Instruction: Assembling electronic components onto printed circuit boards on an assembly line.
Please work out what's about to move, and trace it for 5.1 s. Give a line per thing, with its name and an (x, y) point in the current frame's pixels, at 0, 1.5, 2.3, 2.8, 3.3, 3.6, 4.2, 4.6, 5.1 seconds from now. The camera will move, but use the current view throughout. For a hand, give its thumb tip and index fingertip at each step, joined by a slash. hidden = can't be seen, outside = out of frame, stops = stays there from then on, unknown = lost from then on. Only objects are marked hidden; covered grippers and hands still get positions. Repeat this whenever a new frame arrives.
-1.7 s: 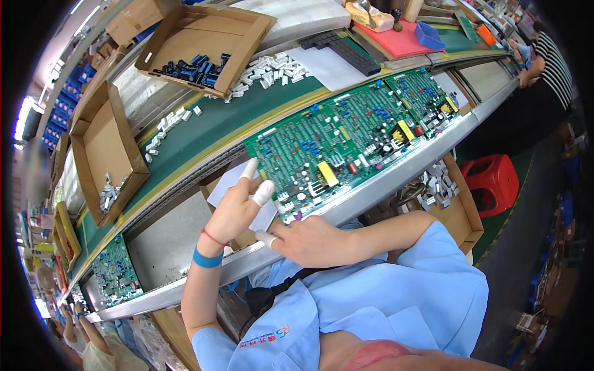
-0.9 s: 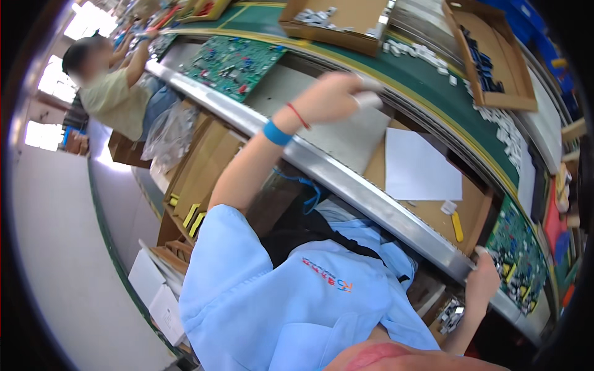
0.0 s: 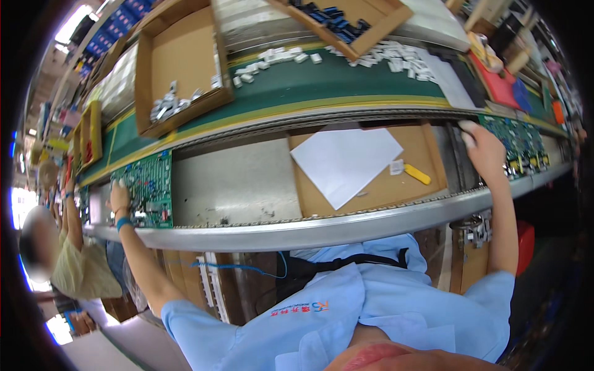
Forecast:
green circuit board: (153, 190) (369, 162) stops
green circuit board: (125, 190) (268, 173) stops
long white connector: hidden (395, 66) (389, 68) (338, 112) (338, 117) (348, 117) stops
white connector: hidden hidden (283, 139) (286, 182) (299, 197) (320, 199) (334, 194) stops
white connector: hidden hidden hidden hidden hidden hidden hidden (375, 76) (302, 124)
left hand: (121, 180)/(117, 179) (381, 76)/(364, 71) (279, 145)/(284, 135) (283, 188)/(291, 170) (294, 202)/(292, 197) (319, 201)/(312, 206) (326, 190)/(312, 196) (368, 82)/(370, 79) (363, 60)/(356, 60)
right hand: (467, 134)/(464, 124) (398, 77)/(394, 68) (393, 70)/(397, 69) (343, 106)/(344, 103) (342, 113)/(346, 111) (358, 94)/(360, 89) (399, 72)/(397, 70) (386, 76)/(383, 72) (382, 78)/(383, 79)

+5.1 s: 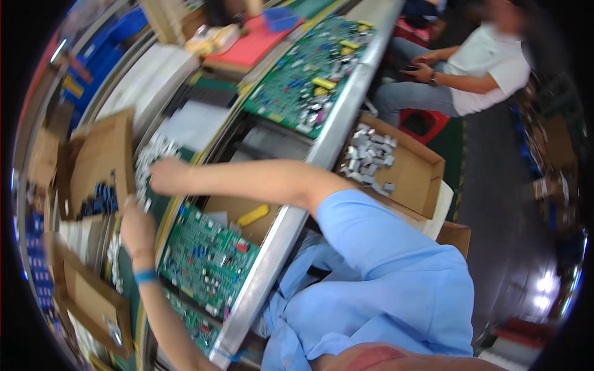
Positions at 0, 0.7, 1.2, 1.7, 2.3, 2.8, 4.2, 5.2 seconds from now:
white connector: (154, 300) outside outside (193, 370) (192, 370) (192, 369) hidden hidden
long white connector: hidden (172, 160) (151, 172) (140, 306) (152, 322) stops
small silver heat sink: hidden hidden hidden hidden hidden hidden (108, 323) (136, 316)
left hand: (139, 204)/(138, 205) (191, 370)/outside (194, 362)/(198, 365) (195, 364)/(197, 365) (195, 366)/(197, 365) (193, 361)/(195, 365) (110, 325)/(107, 321) (136, 323)/(130, 314)
right hand: (163, 187)/(165, 185) (173, 158)/(171, 152) (152, 171)/(149, 164) (140, 302)/(134, 297) (149, 318)/(150, 313) (145, 316)/(144, 308) (233, 104)/(218, 100) (235, 95)/(223, 89)

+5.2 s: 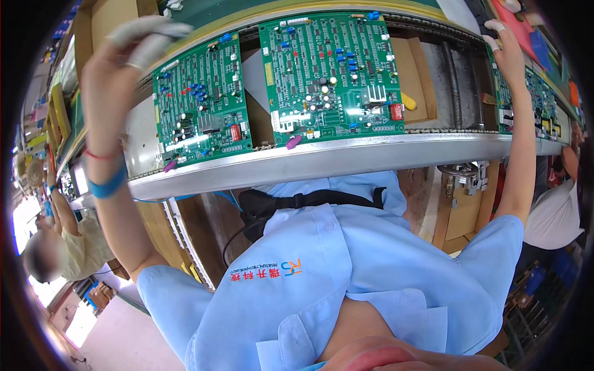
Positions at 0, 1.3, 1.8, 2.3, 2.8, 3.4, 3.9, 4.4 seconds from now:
small silver heat sink: (175, 31) (290, 119) (287, 128) stops
black cube relay: hidden hidden (463, 20) (336, 84) (313, 104) (314, 101) (306, 104) hidden
left hand: (158, 44)/(164, 27) (273, 123)/(277, 112) (214, 43)/(220, 27) (109, 56)/(102, 61) (106, 48)/(100, 54) unknown

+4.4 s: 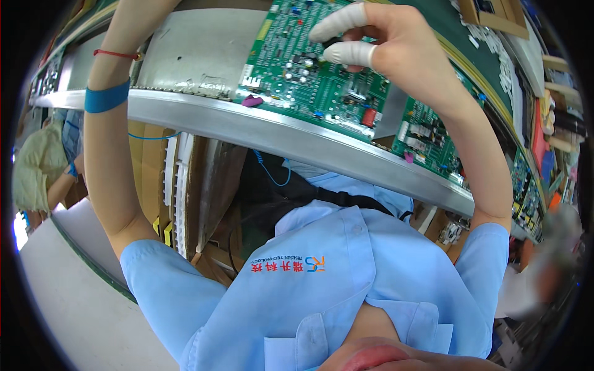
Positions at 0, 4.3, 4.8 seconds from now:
black cube relay: (331, 45) (273, 66) (273, 66)
dark cylindrical capacitor: hidden (477, 141) (421, 146)
left hand: outside outside (413, 9)/(411, 1)
right hand: (330, 61)/(319, 43) (475, 147)/(467, 129) (424, 156)/(430, 144)

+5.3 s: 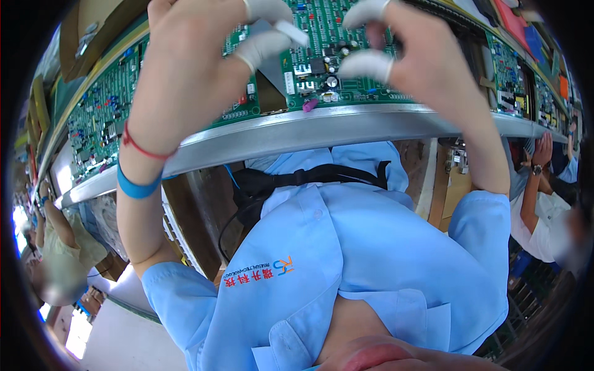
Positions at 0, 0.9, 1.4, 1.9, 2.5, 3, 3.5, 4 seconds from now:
white rectangular component: (292, 33) (342, 88) (351, 96) stops
dark cylindrical capacitor: hidden hidden outside outside (163, 107) (163, 122) stops
white rectangular component: hidden hidden hidden hidden (94, 117) (99, 126) (106, 137) (114, 151)
left hand: (258, 35)/(279, 27) (327, 86)/(330, 76) outside outside (95, 116)/(90, 103) (122, 129)/(117, 119) (105, 125)/(101, 114) (120, 162)/(109, 157)
right hand: (360, 59)/(361, 22) outside outside outside (172, 107)/(167, 92) (181, 112)/(177, 108) (177, 113)/(173, 110) (180, 109)/(156, 104)

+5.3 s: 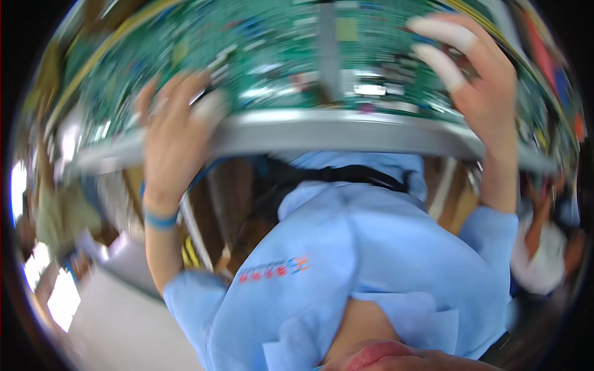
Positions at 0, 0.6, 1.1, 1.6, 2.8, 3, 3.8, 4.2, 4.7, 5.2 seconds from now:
aluminium heat sink with transistor: hidden (481, 197) (498, 201) (514, 205) (453, 68) (431, 86) (416, 88) hidden hidden hidden
yellow and black transformer: hidden hidden hidden hidden (168, 247) (165, 236) (134, 174) (444, 94) (435, 89) (434, 89)
left hand: (207, 113)/(214, 100) (201, 60)/(195, 27) outside outside (175, 240)/(174, 234) (172, 232)/(166, 227) (133, 196)/(119, 159) (416, 105)/(481, 52) (408, 89)/(478, 62) (407, 91)/(477, 64)
right hand: (435, 55)/(429, 31) (479, 199)/(481, 196) (462, 195)/(472, 195) (513, 200)/(514, 195) (468, 80)/(456, 46) (443, 98)/(446, 71) (430, 114)/(422, 89) (526, 189)/(537, 187) (459, 200)/(468, 200) (460, 193)/(469, 193)

